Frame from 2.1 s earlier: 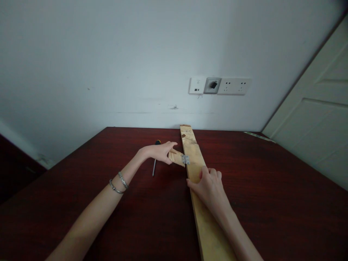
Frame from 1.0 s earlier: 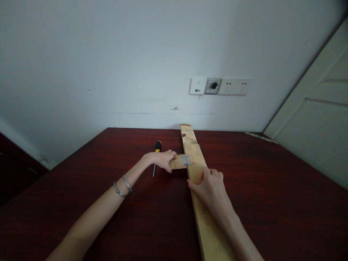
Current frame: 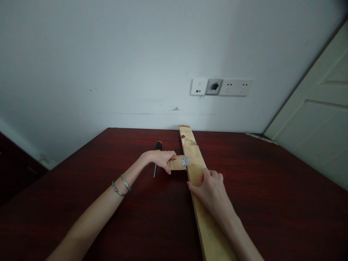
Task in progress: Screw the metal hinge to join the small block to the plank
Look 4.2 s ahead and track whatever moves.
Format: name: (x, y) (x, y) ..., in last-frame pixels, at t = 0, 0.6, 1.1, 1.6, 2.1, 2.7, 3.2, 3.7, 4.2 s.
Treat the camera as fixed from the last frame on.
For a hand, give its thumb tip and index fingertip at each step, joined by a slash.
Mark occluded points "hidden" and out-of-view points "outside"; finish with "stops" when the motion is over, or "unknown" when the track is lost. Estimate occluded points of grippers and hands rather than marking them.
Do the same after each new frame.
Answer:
long wooden plank with hinged small block: (198, 174) (209, 172) (232, 180) (238, 182) (237, 181) (238, 182) (238, 183) (237, 184) (235, 181)
left hand: (170, 176)/(176, 160) (180, 172)/(185, 157) (198, 170)/(204, 159) (205, 174)/(211, 161) (206, 174)/(210, 162) (206, 174)/(211, 162) (205, 175)/(212, 161) (203, 176)/(209, 157) (175, 146)/(180, 135)
right hand: (192, 182)/(201, 179) (201, 180)/(213, 180) (221, 184)/(237, 188) (227, 185)/(243, 189) (227, 184)/(243, 189) (227, 185)/(243, 189) (227, 185)/(243, 188) (226, 186)/(242, 188) (224, 176)/(244, 168)

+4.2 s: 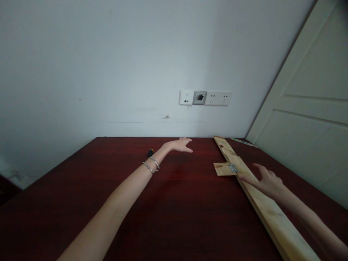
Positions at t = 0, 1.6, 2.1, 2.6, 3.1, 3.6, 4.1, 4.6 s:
black and yellow screwdriver: (150, 155) (162, 156) (205, 144) (208, 147) (210, 149) stops
left hand: (191, 153)/(191, 141) (130, 154)/(133, 153) (128, 155)/(133, 153) (128, 155)/(133, 153) (128, 155)/(134, 153) (130, 154)/(134, 153) (138, 156)/(141, 152) (138, 156)/(141, 152)
right hand: (240, 175)/(252, 165) (162, 148)/(165, 148) (201, 140)/(203, 140) unknown

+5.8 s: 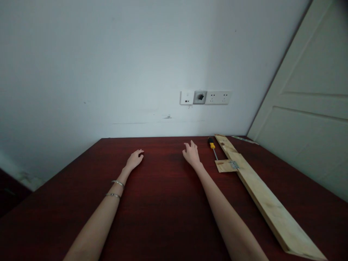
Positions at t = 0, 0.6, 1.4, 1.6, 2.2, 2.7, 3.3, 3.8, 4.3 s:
long wooden plank with hinged small block: (250, 176) (250, 176) (250, 176) (250, 178) (249, 177) (220, 172) (185, 178) (182, 179) (181, 180)
left hand: (142, 156)/(144, 152) (185, 157)/(183, 146) (230, 173)/(226, 162) (230, 173)/(227, 163) (228, 172)/(225, 160) (198, 168)/(200, 150) (163, 176)/(167, 164) (160, 177)/(164, 165) (160, 179)/(164, 167)
right hand: (185, 149)/(185, 143) (263, 171)/(268, 157) (260, 199)/(276, 185) (258, 198)/(274, 184) (259, 200)/(271, 187) (224, 197)/(237, 183) (186, 202)/(196, 188) (182, 203)/(192, 189) (183, 205)/(191, 192)

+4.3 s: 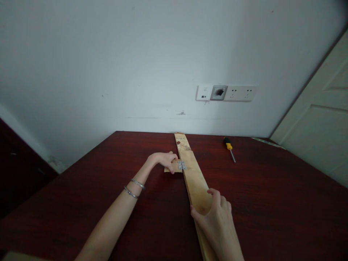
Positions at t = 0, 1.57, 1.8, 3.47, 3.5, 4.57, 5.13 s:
black and yellow screwdriver: (229, 146) (229, 146) (229, 146) (211, 129) (210, 129) (190, 139) (189, 140)
right hand: (198, 205)/(207, 193) (212, 176)/(221, 164) (228, 145)/(232, 141) unknown

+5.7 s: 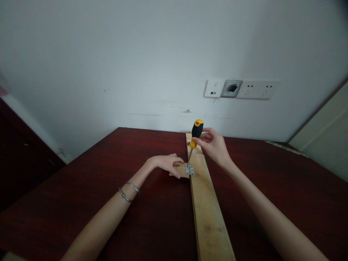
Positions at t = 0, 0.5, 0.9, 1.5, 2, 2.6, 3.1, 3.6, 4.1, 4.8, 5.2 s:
right hand: (193, 139)/(198, 133) (194, 142)/(195, 133) (191, 140)/(199, 138) (188, 136)/(189, 124) (189, 135)/(186, 122) (191, 134)/(188, 121) (187, 134)/(188, 124) (188, 135)/(189, 125) (188, 136)/(189, 125) (195, 136)/(191, 122) (193, 137)/(190, 121)

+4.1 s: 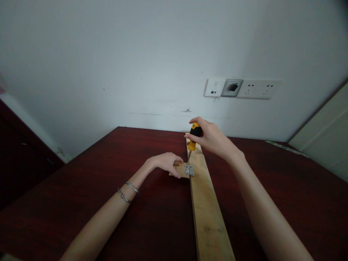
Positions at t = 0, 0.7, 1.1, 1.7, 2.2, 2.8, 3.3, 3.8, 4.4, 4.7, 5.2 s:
right hand: (188, 136)/(189, 125) (195, 136)/(191, 122) (193, 137)/(190, 121) stops

